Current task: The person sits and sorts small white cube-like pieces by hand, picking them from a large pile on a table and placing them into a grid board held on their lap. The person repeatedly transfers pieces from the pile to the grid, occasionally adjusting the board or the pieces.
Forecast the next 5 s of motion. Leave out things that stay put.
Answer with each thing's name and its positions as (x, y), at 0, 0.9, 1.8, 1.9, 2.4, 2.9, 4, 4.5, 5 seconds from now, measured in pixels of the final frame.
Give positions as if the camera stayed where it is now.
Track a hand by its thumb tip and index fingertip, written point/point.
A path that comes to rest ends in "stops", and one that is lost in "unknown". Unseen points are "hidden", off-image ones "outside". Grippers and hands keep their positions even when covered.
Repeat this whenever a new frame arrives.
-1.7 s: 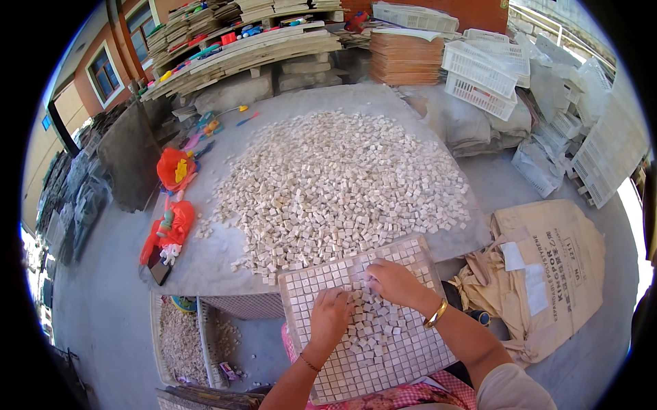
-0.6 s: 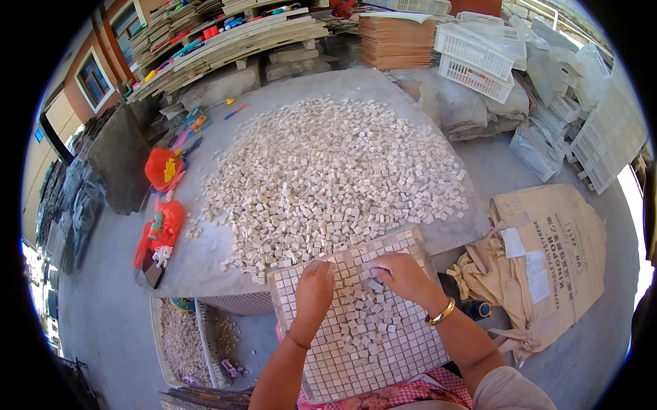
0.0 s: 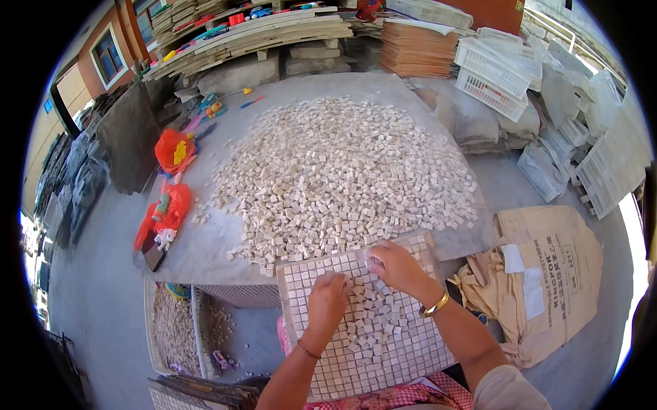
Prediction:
small white stone tile: (370, 262) (371, 252) (363, 250) (363, 253) hidden hidden hidden hidden hidden
small white stone tile: hidden hidden (314, 318) (316, 321) (321, 326) (320, 329) (326, 334) (343, 340) (345, 345)
left hand: (347, 287)/(345, 282) (350, 290)/(351, 280) (316, 321)/(312, 313) (317, 325)/(314, 316) (322, 329)/(320, 321) (320, 331)/(319, 323) (322, 338)/(324, 327) (337, 345)/(336, 335) (339, 345)/(343, 338)
right hand: (372, 267)/(373, 260) (377, 248)/(365, 249) (366, 250)/(362, 245) (364, 251)/(362, 248) (366, 245)/(365, 242) (369, 251)/(369, 249) (354, 288)/(354, 282) (348, 343)/(342, 333) (353, 344)/(349, 338)

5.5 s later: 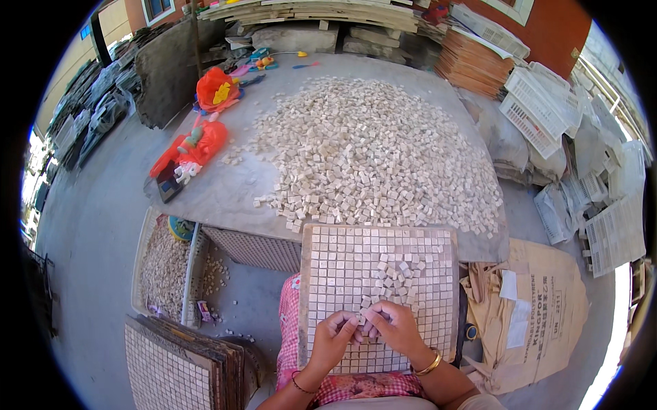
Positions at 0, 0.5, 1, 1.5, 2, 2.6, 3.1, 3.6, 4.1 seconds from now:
left hand: (354, 317)/(361, 322) (351, 314)/(354, 311) (341, 313)/(345, 311) (368, 284)/(369, 276) (379, 272)/(380, 262) (359, 272)/(362, 262) (348, 283)/(350, 272) (341, 298)/(341, 286) (368, 300)/(370, 288)
right hand: (367, 316)/(365, 316) (397, 264)/(398, 259) (402, 250)/(403, 248) (407, 264)/(408, 254) (406, 256)/(408, 247) (386, 261)/(385, 257) (379, 259)/(380, 259) (386, 272)/(388, 264) (389, 300)/(393, 273)

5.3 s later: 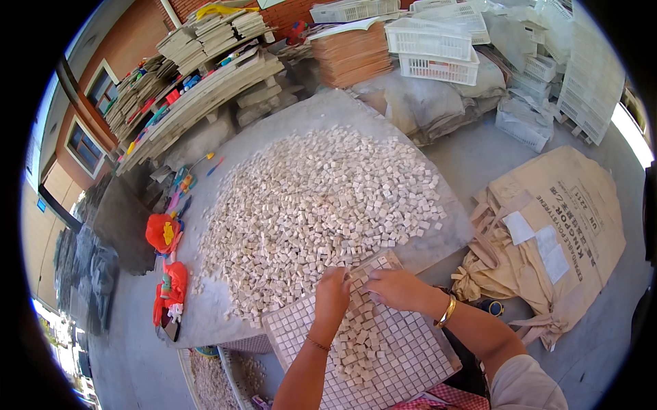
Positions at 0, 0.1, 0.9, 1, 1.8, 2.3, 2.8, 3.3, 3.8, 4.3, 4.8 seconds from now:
left hand: (349, 282)/(347, 274) (350, 283)/(347, 275) (348, 283)/(348, 280) (348, 285)/(347, 280) (348, 284)/(347, 275) (346, 284)/(345, 277) (351, 322)/(346, 309) (347, 327)/(342, 317) (355, 310)/(348, 300) (354, 312)/(348, 304) (351, 317)/(348, 313)
right hand: (374, 296)/(372, 290) (374, 297)/(376, 294) (363, 272)/(365, 273) (362, 279)/(362, 278) (367, 272)/(369, 265) (368, 268)/(372, 266) (373, 311)/(372, 303) (385, 277)/(382, 271) (375, 281)/(376, 278) (354, 278)/(356, 277) (359, 286)/(354, 279)

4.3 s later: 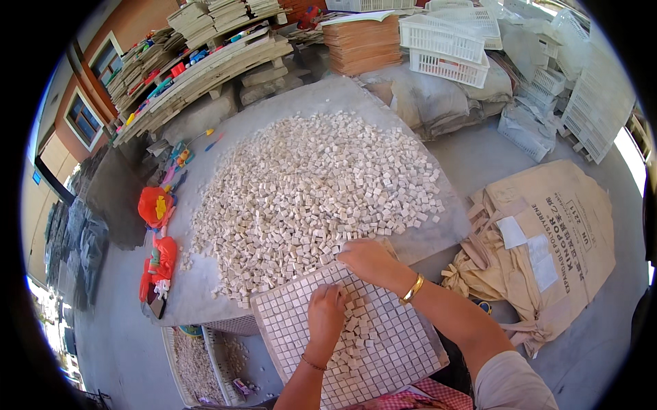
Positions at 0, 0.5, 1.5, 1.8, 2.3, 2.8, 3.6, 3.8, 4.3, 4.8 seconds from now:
left hand: (346, 298)/(341, 288) (343, 302)/(340, 298) (325, 348)/(322, 345) (328, 349)/(328, 345) (320, 343)/(329, 337) (189, 373)/(194, 357) (234, 372)/(235, 362) (235, 373)/(237, 363) (234, 372)/(236, 363) (278, 347)/(280, 344)
right hand: (349, 262)/(351, 262) (354, 271)/(349, 263) (347, 263)/(344, 257) (355, 259)/(349, 252) (339, 285)/(336, 276) (356, 313)/(354, 305) (365, 338)/(360, 328) (358, 308)/(354, 298) (347, 264)/(337, 256) (374, 300)/(372, 292)

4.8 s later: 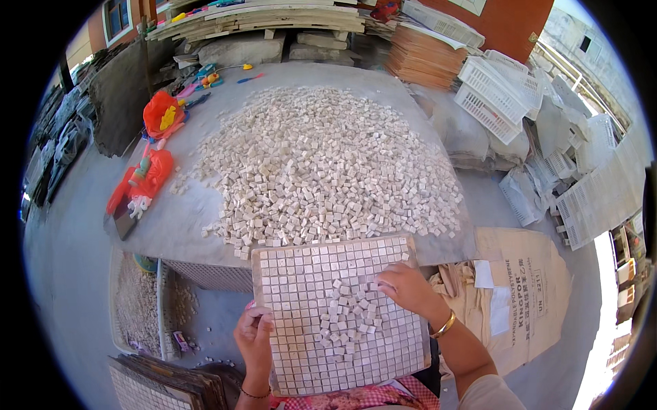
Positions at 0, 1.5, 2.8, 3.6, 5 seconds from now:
left hand: (269, 315)/(270, 312) (356, 300)/(356, 293) (330, 323)/(330, 319) (347, 320)/(345, 313) (349, 321)/(348, 313)
right hand: (379, 289)/(379, 281) (385, 285)/(383, 274) (379, 287)/(377, 280) (380, 287)/(382, 284) (401, 259)/(402, 261)

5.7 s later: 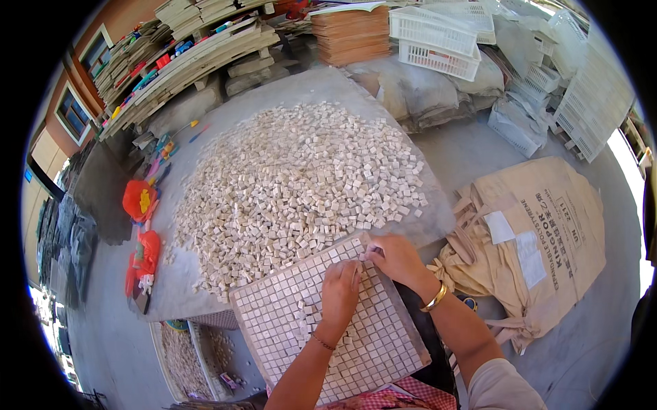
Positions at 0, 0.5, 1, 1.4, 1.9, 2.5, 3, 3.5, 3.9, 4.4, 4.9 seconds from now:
small white stone tile: hidden hidden hidden (373, 245) (378, 257) (368, 285) hidden hidden hidden hidden hidden
left hand: (359, 275)/(357, 266) (358, 277)/(360, 274) (347, 266)/(347, 261) (351, 264)/(348, 262) (354, 269)/(356, 263) (302, 368)/(317, 367) (283, 374)/(291, 375) stops
right hand: (368, 255)/(372, 252) (369, 256)/(370, 255) (362, 259)/(367, 254) (373, 245)/(372, 240) (382, 255)/(378, 251) (364, 288)/(364, 284) (355, 341)/(349, 334) (367, 296)/(364, 286) (381, 252)/(375, 245) (380, 258)/(380, 255) (369, 273)/(370, 270)

